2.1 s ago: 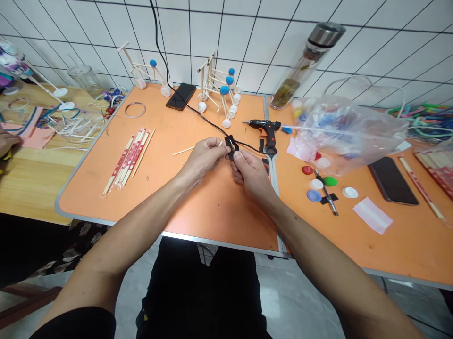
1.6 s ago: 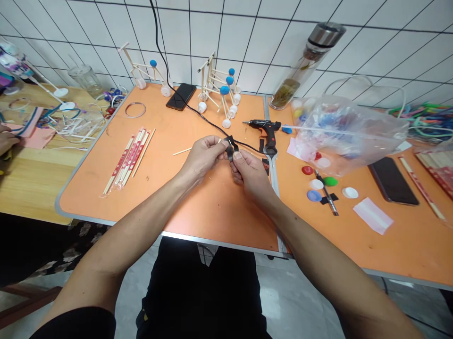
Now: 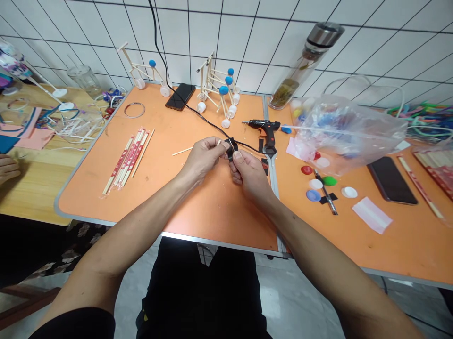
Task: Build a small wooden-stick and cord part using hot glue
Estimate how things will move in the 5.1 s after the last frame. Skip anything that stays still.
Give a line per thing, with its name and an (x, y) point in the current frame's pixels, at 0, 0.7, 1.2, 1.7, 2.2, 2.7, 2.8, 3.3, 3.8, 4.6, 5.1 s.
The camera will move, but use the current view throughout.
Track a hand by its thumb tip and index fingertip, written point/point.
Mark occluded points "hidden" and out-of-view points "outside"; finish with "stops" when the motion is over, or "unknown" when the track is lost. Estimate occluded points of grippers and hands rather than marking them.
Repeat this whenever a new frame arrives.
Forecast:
purple thread snips: (234, 151) (234, 151) (233, 152) (234, 153) (228, 161) (216, 174) (225, 177) stops
short wooden stick: (218, 142) (219, 143) (218, 144) (219, 146) (208, 135) (205, 134) (209, 136) (218, 142) (221, 144) (221, 143) (223, 149)
black fabric strip: (229, 150) (230, 151) (230, 153) (230, 155) (222, 143) (219, 141) (223, 143) (250, 139) (291, 121) (247, 143) (233, 151)
left hand: (229, 143)/(222, 153) (230, 143)/(223, 153) (229, 145)/(222, 155) (231, 147)/(221, 156) (221, 135)/(212, 145) (221, 133)/(211, 143) (226, 137)/(215, 147) (231, 143)/(224, 149) (230, 143)/(231, 148) (221, 147)/(224, 146) (234, 155)/(228, 157)
right hand: (231, 148)/(234, 163) (231, 147)/(235, 163) (231, 147)/(235, 164) (231, 147)/(234, 163) (225, 156)/(230, 167) (221, 169)/(223, 169) (221, 161)/(227, 156) (239, 145)/(248, 144) (281, 120)/(279, 127) (239, 146)/(246, 154) (228, 160)/(232, 166)

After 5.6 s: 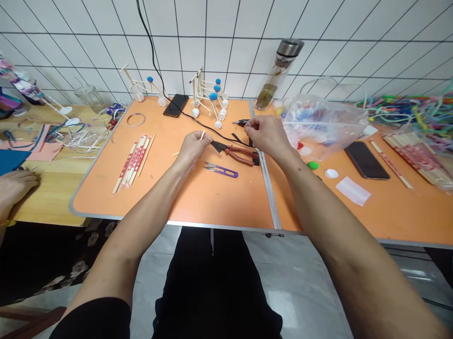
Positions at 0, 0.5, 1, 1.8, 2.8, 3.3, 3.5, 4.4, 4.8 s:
short wooden stick: (202, 135) (199, 133) (199, 133) (188, 128) (213, 142) (211, 135) (210, 136) (208, 142) (216, 142)
black fabric strip: (251, 140) hidden hidden (208, 140) (215, 142) (218, 143) (219, 144) stops
narrow black fabric strip: (236, 137) (235, 132) (234, 127) (218, 161) stops
left hand: (212, 139)/(207, 143) (208, 136)/(204, 140) (209, 137)/(206, 140) (198, 132)/(194, 133) (227, 146)/(218, 149) (214, 136)/(214, 138) (216, 138)/(218, 135) (211, 130)/(208, 148) (216, 142)/(215, 145)
right hand: (248, 130)/(245, 133) (236, 138)/(235, 133) (235, 123)/(238, 123) (232, 147)/(225, 150) (220, 152)/(221, 151) (223, 148)/(225, 149) stops

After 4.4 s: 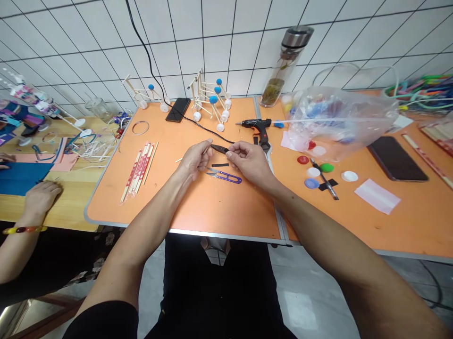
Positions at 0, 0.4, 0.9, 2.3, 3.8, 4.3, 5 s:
short wooden stick: (208, 147) (216, 147) (222, 149) (225, 150) (214, 146) (204, 140) (202, 139)
black fabric strip: (219, 149) (223, 150) (226, 151) (226, 152) (222, 149) (235, 166) (239, 175)
left hand: (211, 135)/(209, 154) (217, 147)/(216, 150) (223, 150)/(222, 152) (223, 154)/(223, 152) (215, 145)/(212, 149) (206, 141)/(204, 141) (204, 141)/(202, 142)
right hand: (225, 154)/(228, 155) (225, 154)/(229, 155) (226, 155)/(229, 157) (225, 151)/(229, 154) (227, 154)/(229, 158) (240, 166)/(247, 172) (268, 136)/(271, 140)

